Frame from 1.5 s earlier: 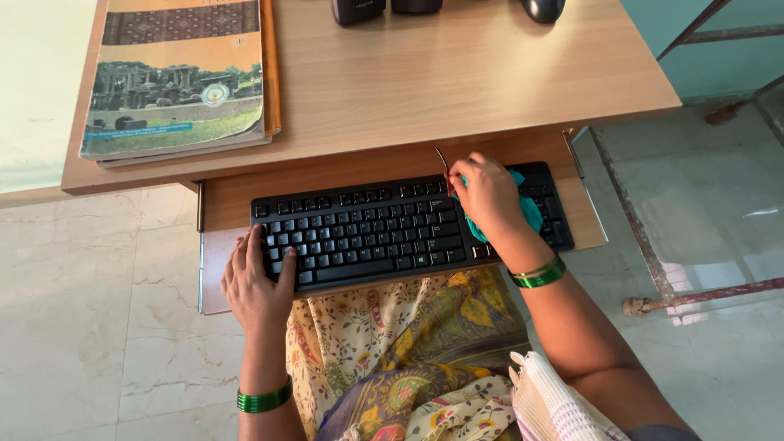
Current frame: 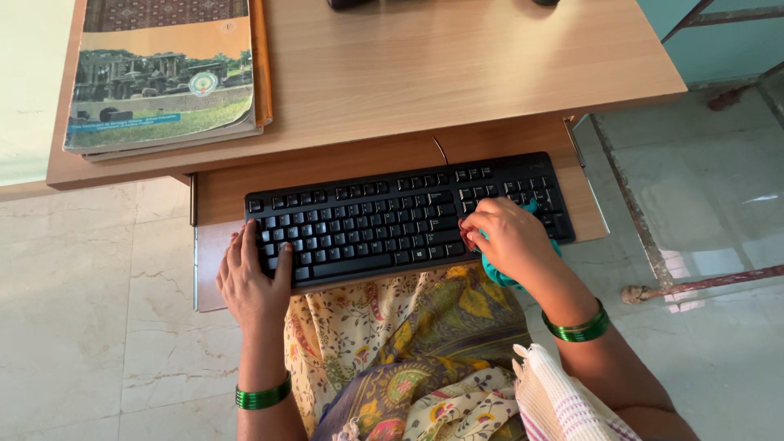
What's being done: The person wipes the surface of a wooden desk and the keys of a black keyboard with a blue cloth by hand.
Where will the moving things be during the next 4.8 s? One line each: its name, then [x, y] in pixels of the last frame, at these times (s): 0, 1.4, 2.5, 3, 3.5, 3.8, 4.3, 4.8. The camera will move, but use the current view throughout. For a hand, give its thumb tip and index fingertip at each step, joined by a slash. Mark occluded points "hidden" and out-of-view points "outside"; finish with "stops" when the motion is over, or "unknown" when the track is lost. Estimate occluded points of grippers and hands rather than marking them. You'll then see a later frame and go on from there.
teal-blue cloth: [502, 269] [499, 281] [497, 276] [511, 242] [495, 266] [520, 239] [492, 271] [523, 233]
right hand: [469, 232]/[469, 229] [463, 254]/[460, 251] [461, 240]/[458, 236] [439, 243]/[436, 243] [462, 226]/[461, 223] [442, 228]/[439, 227] [457, 225]/[457, 224] [443, 214]/[443, 213]

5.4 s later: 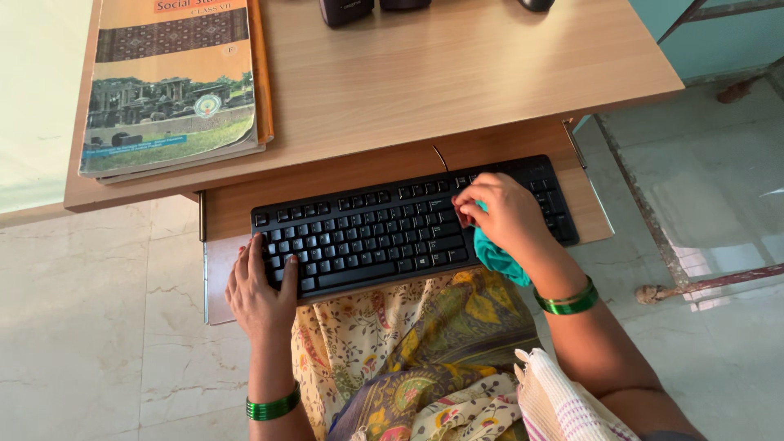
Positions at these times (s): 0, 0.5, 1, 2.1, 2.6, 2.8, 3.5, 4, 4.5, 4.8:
teal-blue cloth: [496, 256] [514, 225] [478, 246] [477, 241] [468, 238] [465, 234] [463, 239] [493, 215] [450, 241] [451, 241]
right hand: [461, 210]/[461, 207] [435, 206]/[435, 205] [436, 202]/[434, 200] [443, 185]/[446, 187] [434, 187]/[436, 184] [427, 182]/[432, 183] [427, 187]/[424, 187] [421, 190]/[419, 194] [410, 194]/[408, 192] [411, 199]/[410, 199]

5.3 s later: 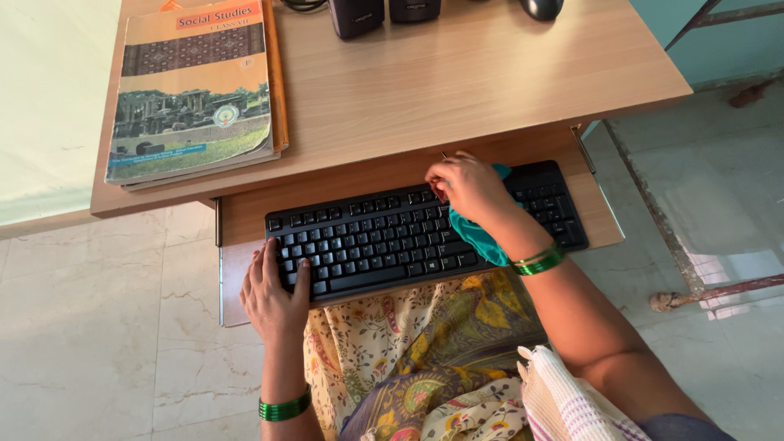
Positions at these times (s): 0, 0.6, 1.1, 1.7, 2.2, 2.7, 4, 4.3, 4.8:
teal-blue cloth: [475, 236] [467, 237] [485, 252] [474, 252] [507, 227] [473, 261] [471, 273] [507, 244] [503, 248]
right hand: [435, 182]/[431, 182] [425, 189]/[425, 189] [437, 207]/[439, 208] [429, 208]/[430, 205] [427, 215]/[430, 211] [427, 218]/[429, 216] [427, 233]/[426, 231] [429, 238]/[425, 234] [423, 242]/[424, 243]

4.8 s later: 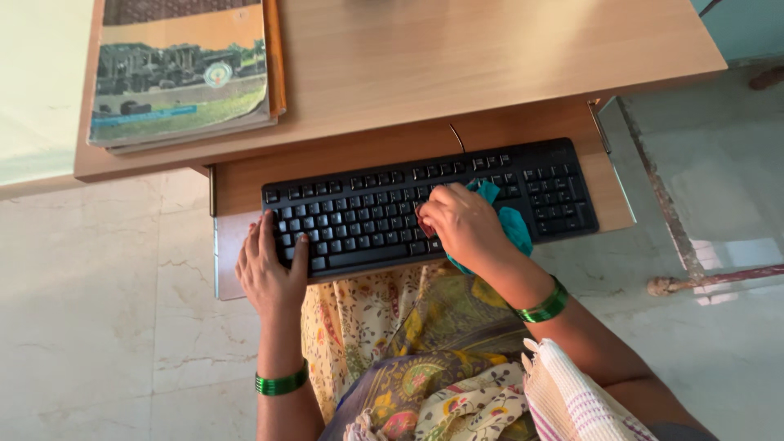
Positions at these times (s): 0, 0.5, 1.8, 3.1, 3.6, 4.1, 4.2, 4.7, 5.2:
teal-blue cloth: [510, 228] [480, 250] [504, 236] [482, 229] [439, 250] [448, 249] [447, 252] [460, 263] [486, 243]
right hand: [427, 219]/[429, 220] [448, 208]/[446, 203] [420, 240]/[418, 230] [405, 208]/[409, 205] [397, 198]/[399, 191] [404, 204]/[409, 201] [404, 214]/[408, 209] [420, 225]/[418, 220] [402, 241]/[404, 236]

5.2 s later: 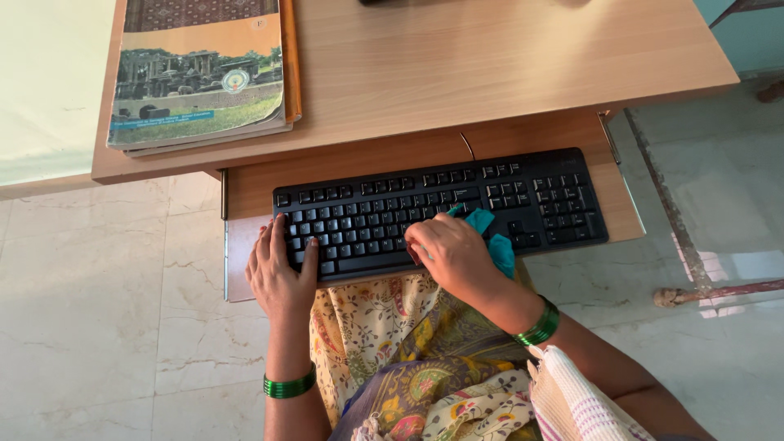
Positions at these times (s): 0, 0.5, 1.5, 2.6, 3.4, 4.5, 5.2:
teal-blue cloth: [496, 249] [474, 276] [471, 285] [448, 285] [480, 256] [440, 287] [430, 282]
right hand: [412, 245]/[414, 241] [436, 251]/[439, 242] [436, 264]/[441, 260] [422, 258]/[426, 253] [403, 252]/[406, 254] [404, 252]/[411, 247] [391, 239]/[396, 237]

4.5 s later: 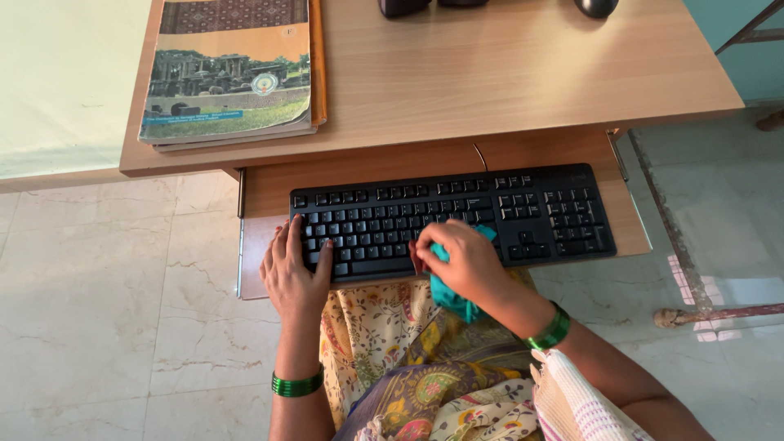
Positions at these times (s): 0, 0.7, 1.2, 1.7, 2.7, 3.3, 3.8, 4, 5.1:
teal-blue cloth: [451, 290] [441, 285] [441, 284] [438, 282] [456, 255] [432, 243] [419, 244] [423, 249] [416, 277]
right hand: [417, 254]/[424, 250] [404, 241]/[409, 240] [403, 232]/[411, 230] [402, 234]/[407, 228] [415, 203]/[422, 197] [392, 187]/[398, 185] [373, 195]/[380, 194] [376, 204]/[382, 199] [373, 229]/[379, 228]

